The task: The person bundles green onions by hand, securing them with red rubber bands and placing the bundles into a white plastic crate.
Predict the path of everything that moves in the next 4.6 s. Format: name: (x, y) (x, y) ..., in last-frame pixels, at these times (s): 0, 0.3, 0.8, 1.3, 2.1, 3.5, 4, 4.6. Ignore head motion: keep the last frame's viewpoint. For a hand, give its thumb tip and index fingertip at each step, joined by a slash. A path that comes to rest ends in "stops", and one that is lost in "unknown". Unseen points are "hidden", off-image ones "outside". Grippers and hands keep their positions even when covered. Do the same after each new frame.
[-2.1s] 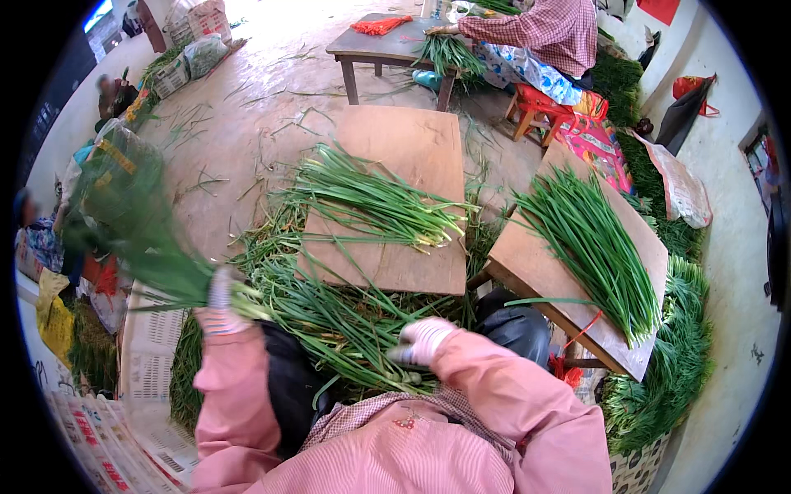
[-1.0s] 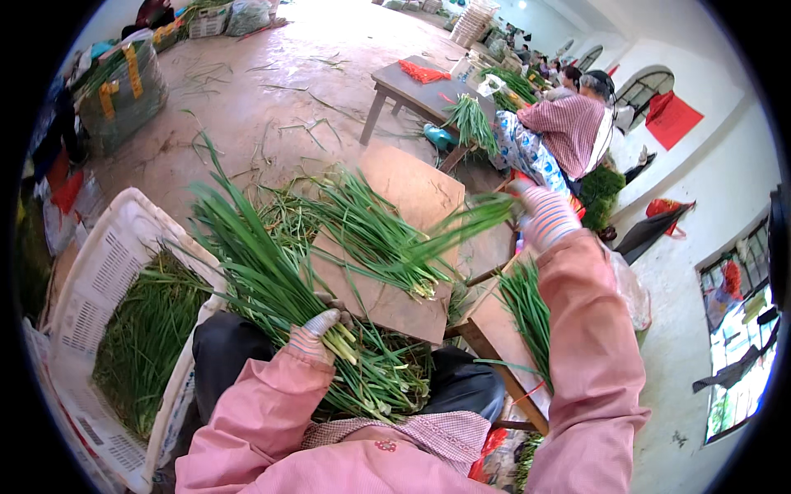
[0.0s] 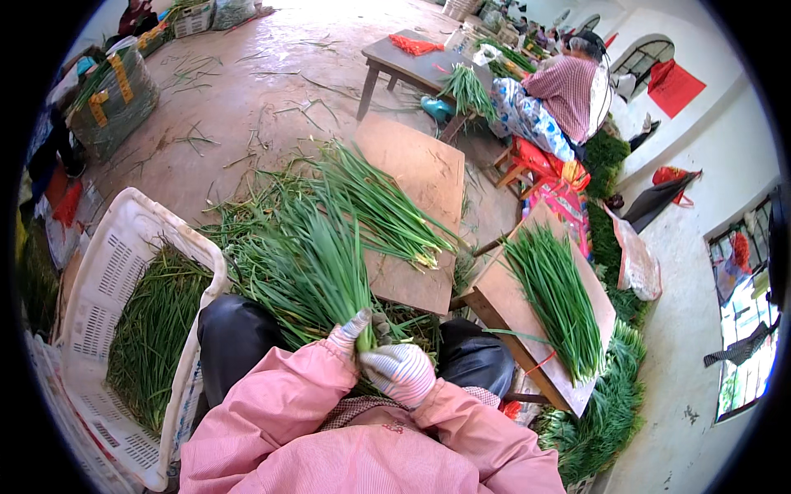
bunch of green onions: (334, 272) (268, 236) (279, 252) (312, 273) (283, 244) (265, 233) (269, 258) (273, 277)
left hand: (365, 310)/(372, 311) (327, 269)/(317, 256) (308, 268)/(309, 280) (362, 312)/(354, 302) (335, 306)/(323, 299) (307, 290)/(313, 279) (308, 297)/(311, 290) (315, 300)/(313, 295)
right hand: (369, 370)/(365, 356) (422, 292)/(424, 276) (465, 226)/(469, 223) (418, 303)/(419, 294) (373, 337)/(379, 335) (436, 247)/(439, 241) (436, 244)/(444, 228) (514, 230)/(518, 224)

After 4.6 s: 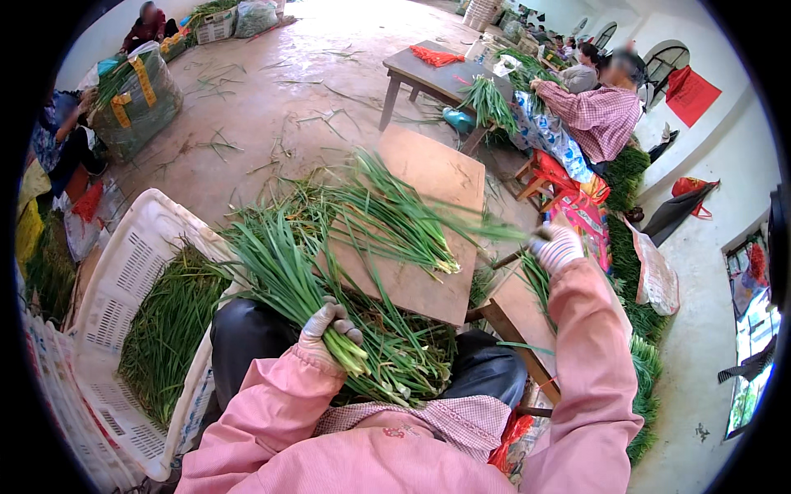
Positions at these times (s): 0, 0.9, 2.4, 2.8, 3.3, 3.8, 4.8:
bunch of green onions: (287, 282) (263, 258) (308, 279) (340, 302) (321, 279) (326, 279) (229, 237)
left hand: (327, 306)/(326, 300) (300, 272)/(308, 286) (360, 312)/(355, 297) (377, 343)/(380, 345) (364, 324)/(358, 315) (363, 317)/(361, 312) (305, 276)/(302, 259)
right hand: (526, 241)/(531, 235) (384, 376)/(385, 366) (485, 239)/(486, 226) (388, 376)/(389, 364) (379, 344)/(379, 350) (382, 353)/(380, 348) (389, 382)/(401, 374)

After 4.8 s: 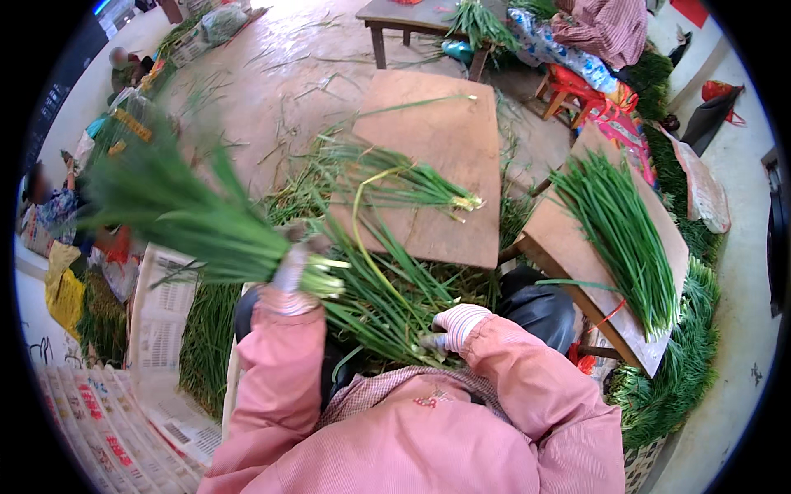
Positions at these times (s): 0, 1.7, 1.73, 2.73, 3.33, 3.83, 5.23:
bunch of green onions: (216, 232) (261, 238) (266, 242) (324, 237) (345, 242) (363, 248) (253, 229)
loose untrimmed green onions: (414, 182) (414, 182) (414, 182) (414, 182) (414, 182) (414, 182) (423, 168)
left hand: (300, 249)/(297, 231) (330, 277)/(319, 259) (335, 278)/(325, 261) (386, 293)/(374, 275) (386, 275)/(382, 275) (402, 309)/(398, 296) (317, 277)/(312, 254)
right hand: (426, 342)/(442, 331) (494, 150)/(491, 162) (488, 172)/(486, 186) (401, 308)/(398, 303) (407, 311)/(412, 300) (406, 323)/(403, 320) (489, 205)/(490, 209)

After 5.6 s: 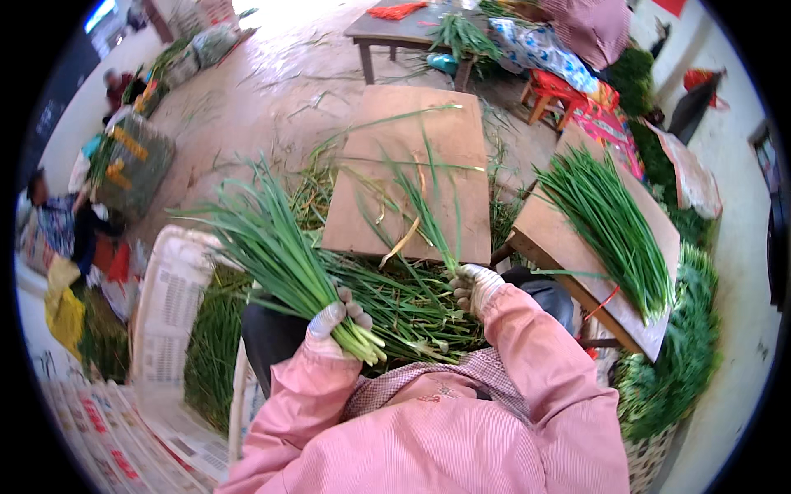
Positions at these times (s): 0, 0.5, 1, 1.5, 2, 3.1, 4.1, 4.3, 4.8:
bunch of green onions: (287, 259) (352, 247) (327, 252) (333, 266) (338, 253) (336, 266) (249, 195) (271, 199) (441, 164)
green onion leaf scraps: (398, 228) (398, 228) (398, 228) (398, 228) (398, 228) (398, 228) (362, 243) (405, 297) hidden
left hand: (338, 311)/(328, 284) (400, 323)/(396, 301) (390, 312)/(385, 292) (394, 317)/(388, 300) (390, 311)/(385, 289) (378, 312)/(378, 305) (280, 259)/(284, 241) (311, 271)/(320, 253) (449, 295)/(451, 253)
right hand: (450, 265)/(450, 271) (424, 323)/(418, 320) (407, 294)/(403, 298) (400, 289)/(399, 293) (401, 303)/(405, 296) (402, 350)/(403, 344) (394, 275)/(395, 235) (396, 355)/(396, 309) (425, 264)/(419, 205)

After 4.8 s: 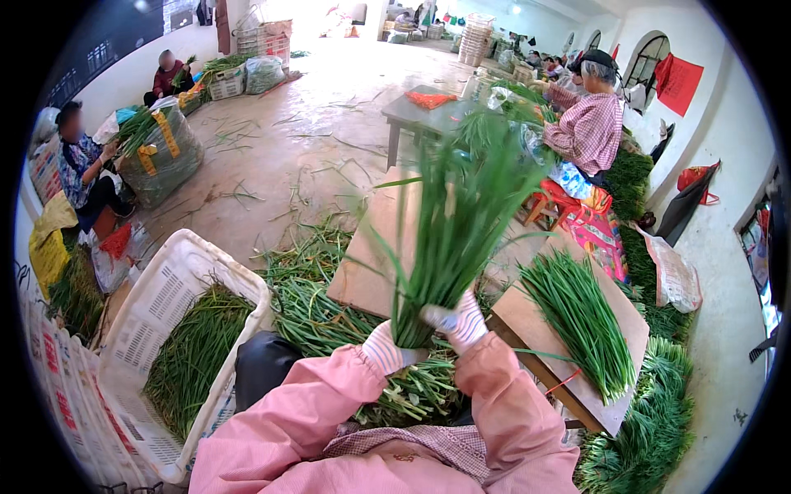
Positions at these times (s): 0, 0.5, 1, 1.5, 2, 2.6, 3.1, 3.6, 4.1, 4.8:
bunch of green onions: (445, 247) (480, 210) (386, 247) (442, 245) (371, 287) (442, 197) (482, 335) (582, 338) (583, 334) (579, 330)
left hand: (431, 352)/(439, 319) (456, 255)/(469, 257) (425, 280)/(424, 269) (459, 299)/(456, 280) (311, 274)/(299, 259) (386, 297)/(389, 279) (480, 326)/(506, 325) (570, 306)/(576, 307) (579, 298)/(578, 301) (583, 291)/(579, 289)
right hand: (421, 316)/(423, 274) (454, 238)/(464, 226) (452, 298)/(453, 283) (457, 322)/(468, 292) (390, 343)/(404, 321) (471, 222)/(472, 219) (532, 406)/(539, 360) (597, 403)/(608, 374) (605, 390)/(610, 369) (579, 400)/(594, 376)

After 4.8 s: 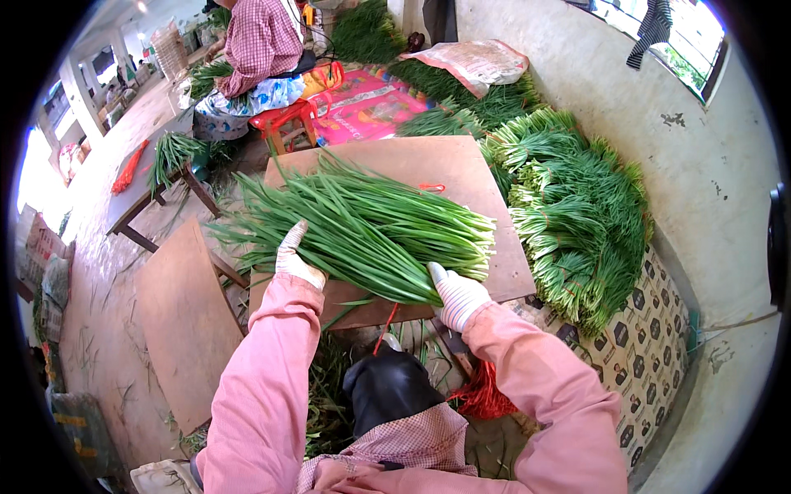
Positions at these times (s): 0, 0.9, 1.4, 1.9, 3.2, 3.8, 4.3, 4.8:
large stack of trimmed green onions: (395, 216) (360, 229) (359, 241) (357, 239) (355, 241) (352, 258) (358, 261) (362, 261)
red tie string: (389, 321) (389, 321) (389, 321) (389, 321) (389, 321) (389, 321) (415, 197) (423, 200)
left hand: (305, 221)/(310, 215) (432, 260)/(438, 190) (425, 280)/(443, 211) (423, 275)/(436, 206) (416, 255)/(433, 193) (418, 268)/(423, 217) (419, 271)/(421, 216) (420, 267)/(415, 218)
right hand: (442, 304)/(434, 265) (471, 230)/(467, 222) (487, 262)/(484, 225) (503, 223)/(489, 216) (438, 267)/(441, 219) (436, 260)/(434, 221) (435, 194)/(441, 189) (435, 196)/(441, 192)

